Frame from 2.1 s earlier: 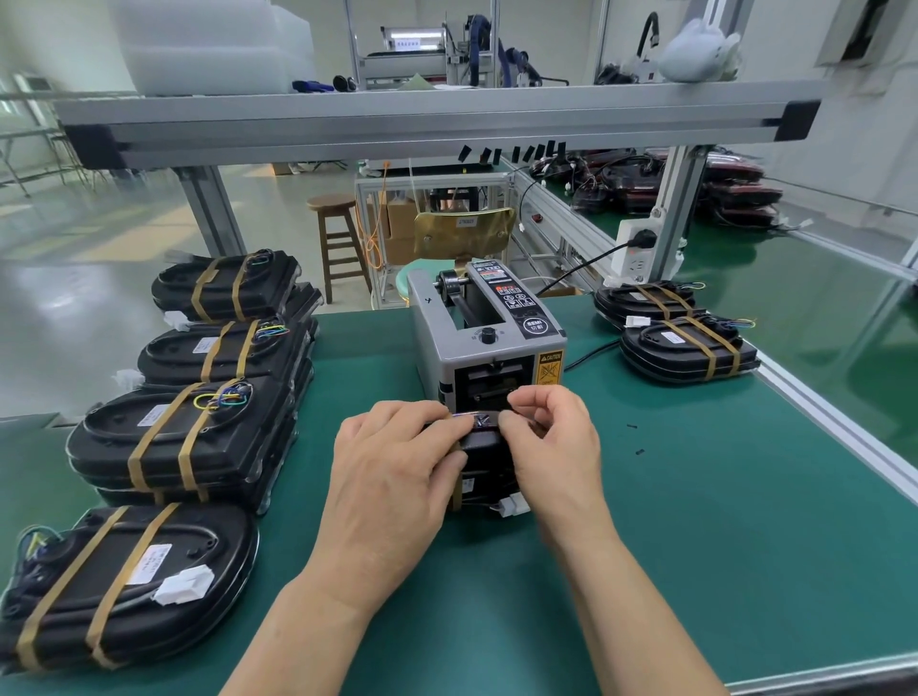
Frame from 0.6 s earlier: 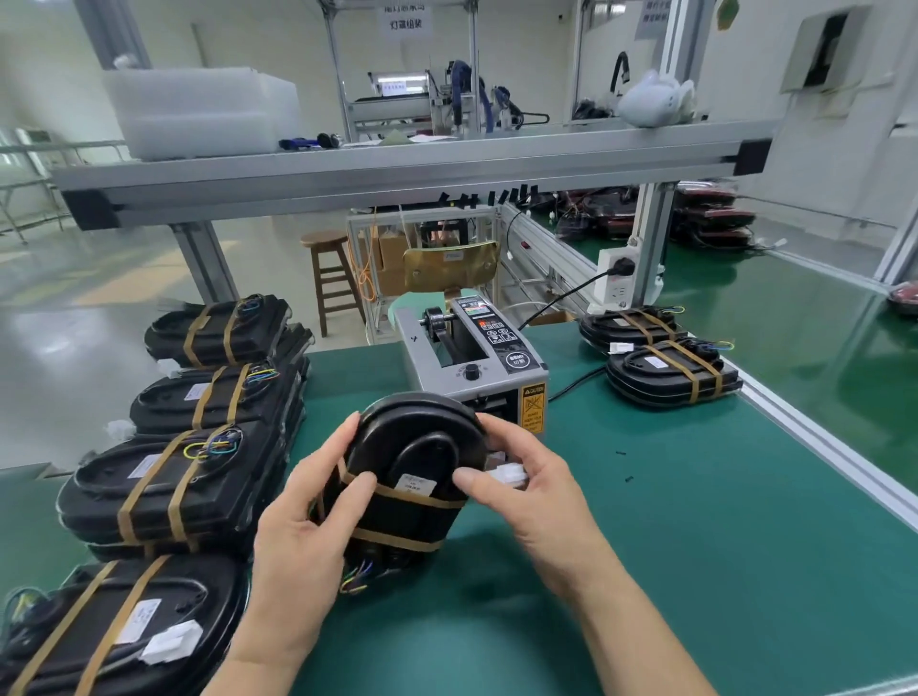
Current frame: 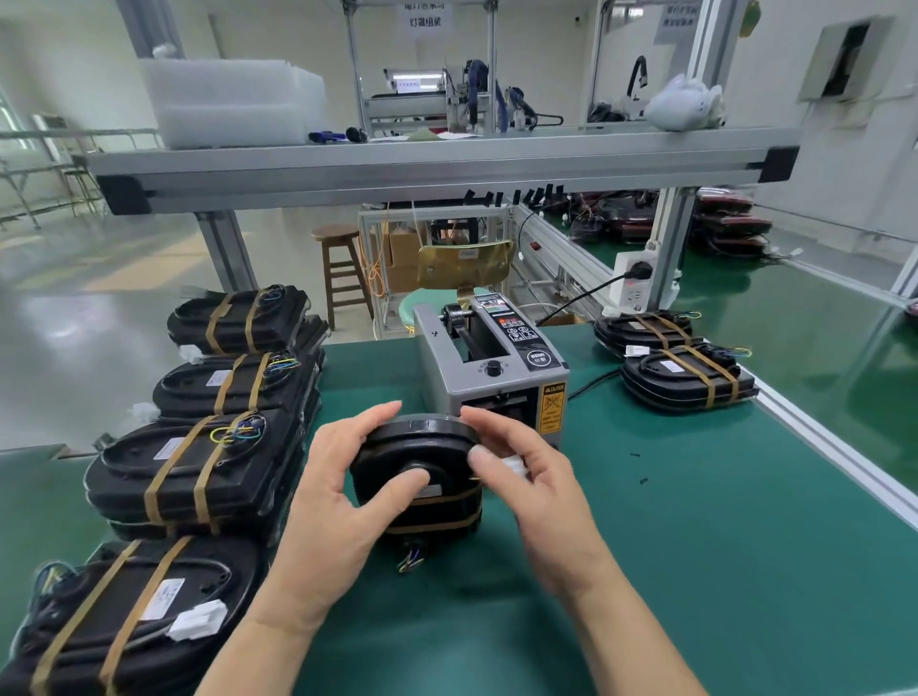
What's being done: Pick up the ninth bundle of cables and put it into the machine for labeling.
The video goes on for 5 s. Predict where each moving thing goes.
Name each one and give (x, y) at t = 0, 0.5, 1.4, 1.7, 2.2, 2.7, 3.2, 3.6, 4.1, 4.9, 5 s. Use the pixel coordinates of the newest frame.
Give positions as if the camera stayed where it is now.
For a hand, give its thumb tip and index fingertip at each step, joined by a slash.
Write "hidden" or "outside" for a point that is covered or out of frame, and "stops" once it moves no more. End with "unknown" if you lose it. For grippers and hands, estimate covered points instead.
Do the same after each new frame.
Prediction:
black oval lamp unit with tan bands and cable: (417, 481) (418, 486) (427, 486) (437, 485) (432, 489) (434, 491) (436, 488) (441, 484) (440, 484) (441, 480) (455, 472)
left hand: (421, 481)/(401, 405) (424, 492)/(406, 424) (390, 434)/(415, 425) (404, 432)/(432, 423) (401, 432)/(431, 429) (403, 430)/(429, 429) (425, 429)/(428, 426) (414, 423)/(427, 412) (464, 463)/(456, 417) (437, 474)/(432, 406) (435, 472)/(427, 403)
right hand: (471, 452)/(459, 416) (520, 426)/(514, 426) (512, 415)/(519, 426) (472, 395)/(469, 399) (442, 412)/(440, 419) (441, 419)/(439, 431) (444, 400)/(469, 408) (506, 426)/(510, 434) (519, 422)/(515, 415) (519, 419)/(521, 421) (528, 402)/(536, 407)

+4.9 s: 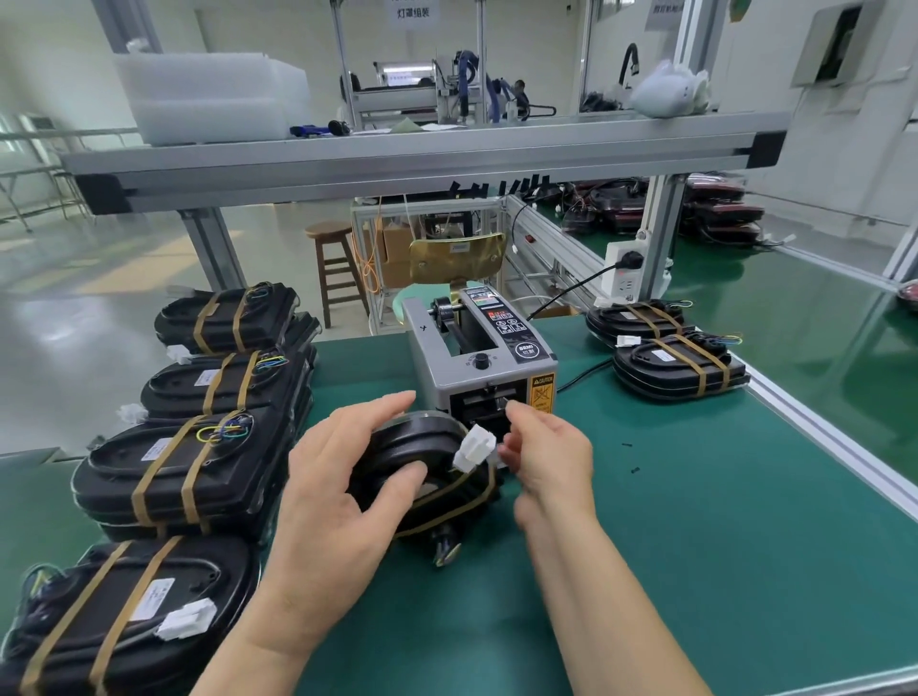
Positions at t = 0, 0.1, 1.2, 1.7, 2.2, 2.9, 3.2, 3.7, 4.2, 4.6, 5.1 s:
black oval lamp unit with tan bands and cable: (425, 474) (439, 466) (453, 490) (456, 493) (467, 491) (472, 486) (461, 489) (437, 496) stops
left hand: (420, 468)/(415, 400) (419, 466)/(410, 398) (414, 531)/(416, 457) (415, 532)/(432, 466) (417, 536)/(438, 471) (415, 540)/(433, 477) (441, 510)/(440, 433) (411, 523)/(413, 472) (408, 521)/(413, 467) (409, 513)/(413, 469) (420, 485)/(455, 412)
right hand: (507, 411)/(508, 413) (514, 393)/(521, 398) (446, 452)/(443, 469) (448, 463)/(444, 479) (439, 454)/(480, 428) (509, 424)/(528, 406) (518, 418)/(517, 425) (495, 400)/(496, 410) (488, 414)/(499, 422) (495, 424)/(499, 420) (491, 444)/(495, 450)

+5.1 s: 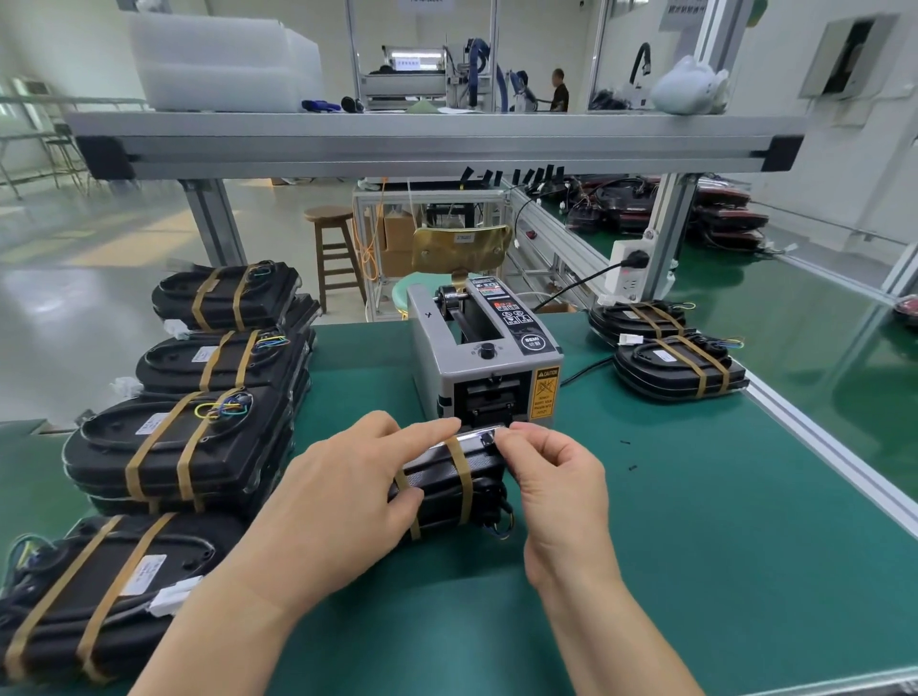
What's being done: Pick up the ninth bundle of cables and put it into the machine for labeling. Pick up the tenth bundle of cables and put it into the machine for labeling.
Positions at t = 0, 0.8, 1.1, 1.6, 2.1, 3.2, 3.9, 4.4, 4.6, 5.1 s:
black oval lamp unit with tan bands and cable: (440, 482) (451, 482) (446, 483) (447, 482) (445, 483) (439, 477) (381, 461) (254, 348) (227, 336) (222, 345)
left hand: (424, 470)/(463, 398) (425, 462)/(496, 400) (424, 466)/(493, 405) (425, 468)/(486, 406) (424, 469)/(487, 408) (417, 477)/(425, 429) (330, 473)/(307, 435) (162, 278)/(141, 275) (123, 275)/(135, 268) (128, 297)/(137, 280)
right hand: (496, 434)/(499, 439) (490, 413)/(512, 438) (524, 417)/(522, 409) (504, 404)/(504, 393) (500, 429)/(480, 416) (510, 410)/(478, 433) (426, 491)/(451, 428) (301, 291)/(332, 352) (270, 275)/(289, 333) (266, 282)/(301, 319)

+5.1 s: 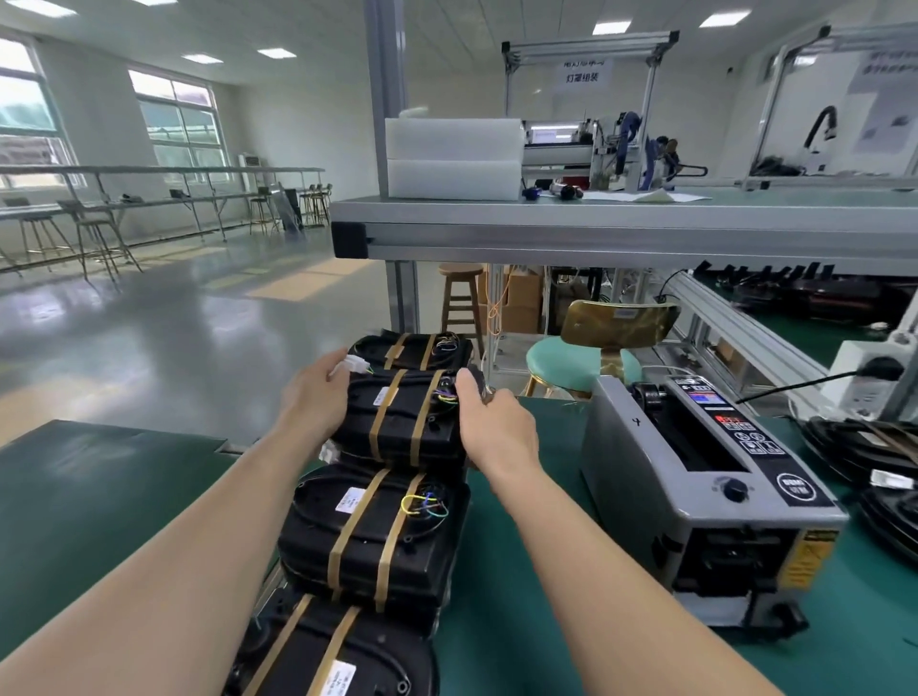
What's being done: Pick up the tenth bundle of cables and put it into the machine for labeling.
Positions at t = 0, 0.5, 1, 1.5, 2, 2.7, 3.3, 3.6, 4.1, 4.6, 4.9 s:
black oval lamp unit with tan bands and cable: (895, 517) (895, 517) (895, 517) (895, 517) outside outside (917, 560) outside outside (764, 622) (677, 604)
left hand: (339, 363)/(344, 345) (358, 352)/(327, 336) (657, 394)/(668, 368) (881, 622)/(894, 626) outside outside outside (861, 649)/(901, 669) outside/(867, 486) outside/(874, 525) outside/(751, 555)
right hand: (468, 365)/(484, 400) (482, 399)/(492, 424) (730, 402)/(729, 379) outside outside outside outside outside outside outside outside/(802, 566)

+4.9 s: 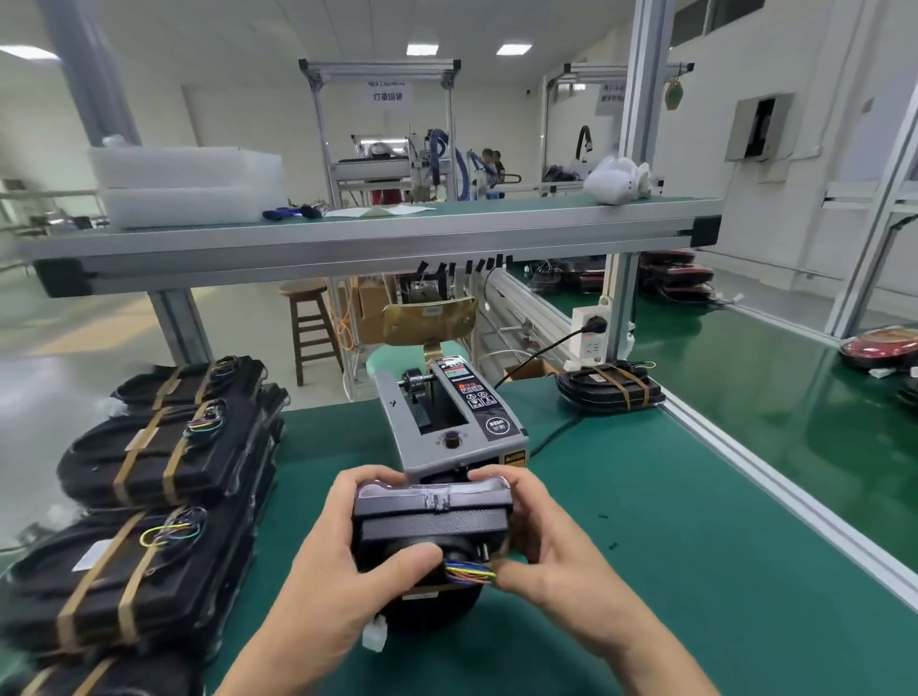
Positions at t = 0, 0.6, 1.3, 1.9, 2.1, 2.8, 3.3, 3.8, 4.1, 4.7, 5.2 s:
black oval lamp unit with tan bands and cable: (430, 545) (348, 548) (363, 559) (360, 557) (352, 554) (348, 551) (355, 557) (352, 549) (353, 545) (347, 541) (384, 561)
left hand: (439, 569)/(411, 485) (341, 538)/(310, 481) (317, 518)/(332, 509) (335, 501)/(323, 499) (321, 496)/(308, 492) (316, 499)/(301, 493) (328, 495)/(340, 489) (343, 491)/(329, 492) (346, 491)/(328, 491) (358, 485)/(322, 480) (316, 537)/(309, 536)
right hand: (487, 574)/(470, 483) (485, 493)/(481, 497) (469, 486)/(470, 499) (489, 486)/(492, 498) (478, 497)/(473, 500) (471, 489)/(464, 496) (351, 477)/(347, 493) (353, 495)/(350, 506) (358, 495)/(369, 499) (387, 449)/(383, 436) (386, 558)/(395, 489)

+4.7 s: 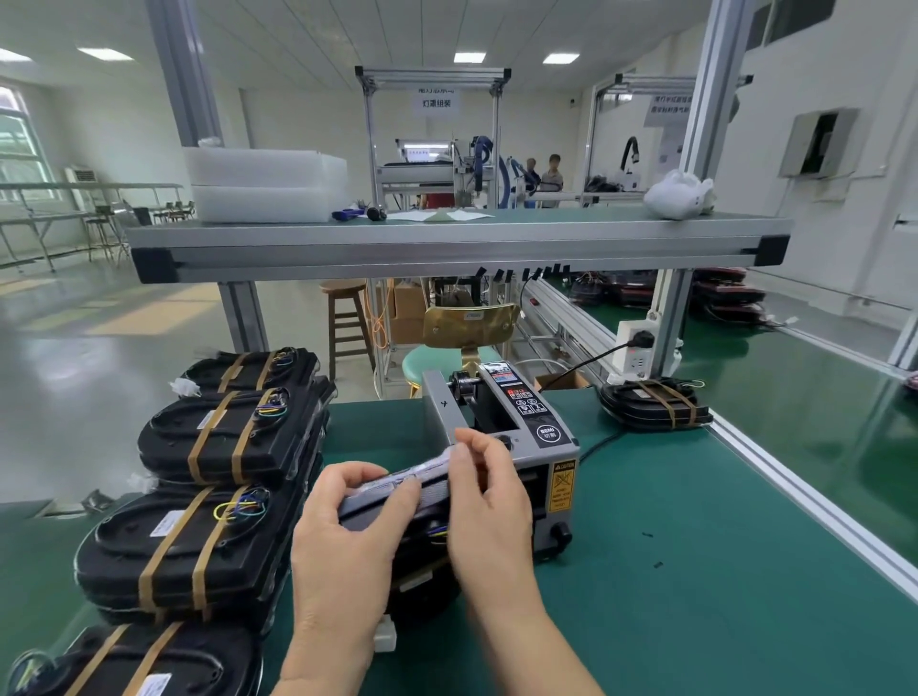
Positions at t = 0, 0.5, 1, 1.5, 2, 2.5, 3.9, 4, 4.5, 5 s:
black oval lamp unit with tan bands and cable: (409, 531) (441, 554) (478, 565) (489, 573) (475, 575) (475, 571) (469, 571) (471, 570) stops
left hand: (422, 478)/(389, 470) (378, 524)/(371, 523) (463, 586)/(437, 498) (465, 597)/(444, 527) (455, 596)/(433, 528) (460, 584)/(436, 525) (394, 534)/(425, 528) (398, 532)/(428, 530) (404, 533)/(422, 529) (399, 527)/(428, 533)
right hand: (449, 446)/(444, 433) (445, 552)/(453, 486) (458, 575)/(456, 512) (527, 492)/(527, 495) (510, 484)/(517, 490) (497, 491)/(497, 496) (410, 531)/(405, 552) (412, 533)/(406, 553) (437, 524)/(442, 532) (425, 522)/(434, 520)

